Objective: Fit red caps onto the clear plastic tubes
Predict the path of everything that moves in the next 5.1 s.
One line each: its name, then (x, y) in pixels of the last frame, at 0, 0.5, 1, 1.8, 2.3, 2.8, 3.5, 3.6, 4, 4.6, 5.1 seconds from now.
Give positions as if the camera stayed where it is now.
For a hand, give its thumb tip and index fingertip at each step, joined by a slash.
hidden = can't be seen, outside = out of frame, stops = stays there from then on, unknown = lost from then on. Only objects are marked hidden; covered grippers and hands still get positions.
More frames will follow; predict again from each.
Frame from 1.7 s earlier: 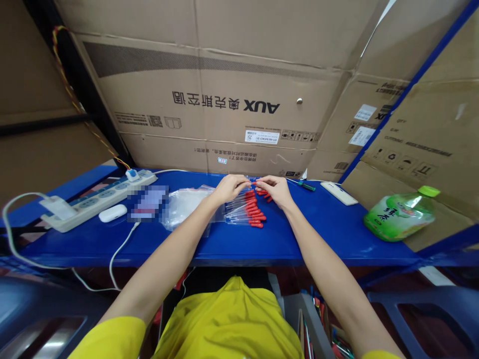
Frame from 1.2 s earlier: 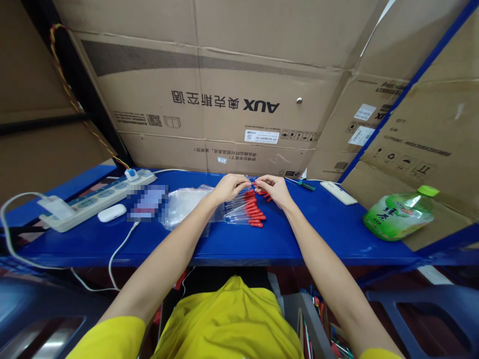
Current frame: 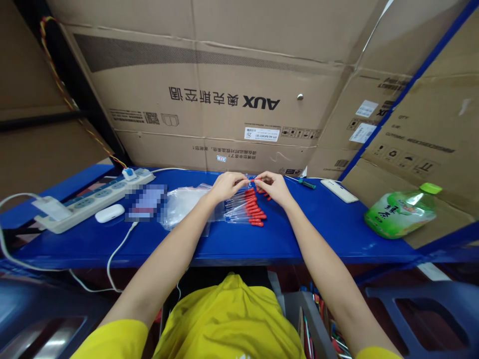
red cap: (253, 179) (254, 178) (254, 178) (255, 179) (254, 181) (253, 181) (254, 181) (254, 181) (254, 181) (249, 194) (250, 192)
clear plastic tube: (245, 181) (245, 179) (246, 178) (247, 180) (246, 182) (245, 181) (246, 182) (246, 182) (246, 182) (237, 197) (237, 197)
left hand: (249, 182)/(249, 185) (250, 180)/(249, 184) (248, 179)/(248, 185) (250, 180)/(249, 187) (251, 181)/(248, 189) (248, 182)/(246, 186) (248, 181)/(246, 187) (249, 181)/(246, 188) (249, 182)/(247, 189) (238, 190)/(239, 191) (236, 189)/(238, 190)
right hand: (254, 181)/(255, 182) (254, 180)/(256, 180) (258, 180)/(258, 177) (258, 182)/(257, 179) (257, 183)/(255, 180) (255, 183)/(254, 179) (256, 184)/(255, 180) (256, 184)/(255, 180) (255, 184)/(254, 181) (248, 194)/(248, 194) (260, 180)/(259, 184)

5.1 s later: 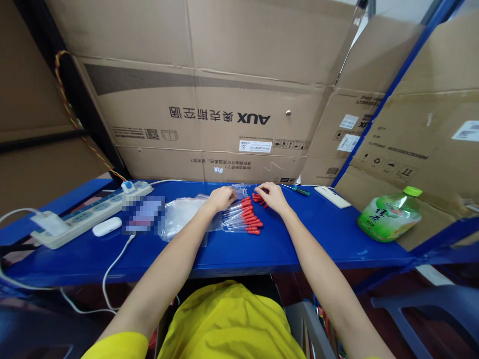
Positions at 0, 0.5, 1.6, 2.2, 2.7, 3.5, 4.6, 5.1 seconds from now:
red cap: hidden hidden hidden (271, 198) (271, 187) (251, 189) stops
clear plastic tube: hidden (236, 185) (245, 186) (244, 189) (243, 187) (244, 189) stops
left hand: (233, 198)/(235, 200) (239, 185)/(239, 186) (245, 188)/(249, 188) (246, 189)/(246, 193) (246, 188)/(244, 193) (248, 191)/(247, 196) stops
right hand: (256, 189)/(255, 193) (257, 190)/(255, 187) (265, 183)/(261, 180) (266, 207)/(272, 197) (271, 191)/(267, 188) (251, 190)/(248, 189) stops

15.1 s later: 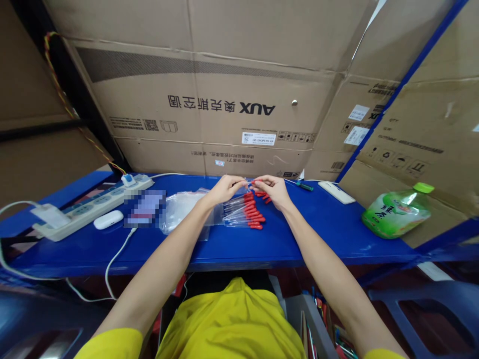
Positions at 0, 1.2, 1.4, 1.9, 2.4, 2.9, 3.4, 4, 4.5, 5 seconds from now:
red cap: (253, 181) (253, 182) (253, 182) (252, 183) (254, 181) (252, 182) (251, 184) (250, 185) (250, 187) (248, 194)
clear plastic tube: (245, 182) (244, 183) (244, 183) (244, 184) (245, 182) (243, 183) (244, 185) (243, 186) (241, 189) (237, 198)
left hand: (249, 183)/(249, 189) (247, 184)/(246, 191) (247, 183)/(247, 190) (248, 184)/(247, 191) (249, 183)/(247, 187) (247, 183)/(247, 190) (248, 184)/(247, 190) (249, 185)/(247, 193) (244, 186)/(241, 193) (237, 195)/(239, 194)
right hand: (255, 183)/(255, 182) (254, 186)/(254, 182) (254, 185)/(255, 183) (253, 186)/(254, 184) (256, 184)/(256, 181) (254, 187)/(254, 184) (253, 187)/(253, 185) (252, 188)/(251, 185) (251, 189)/(250, 187) (252, 187)/(250, 191)

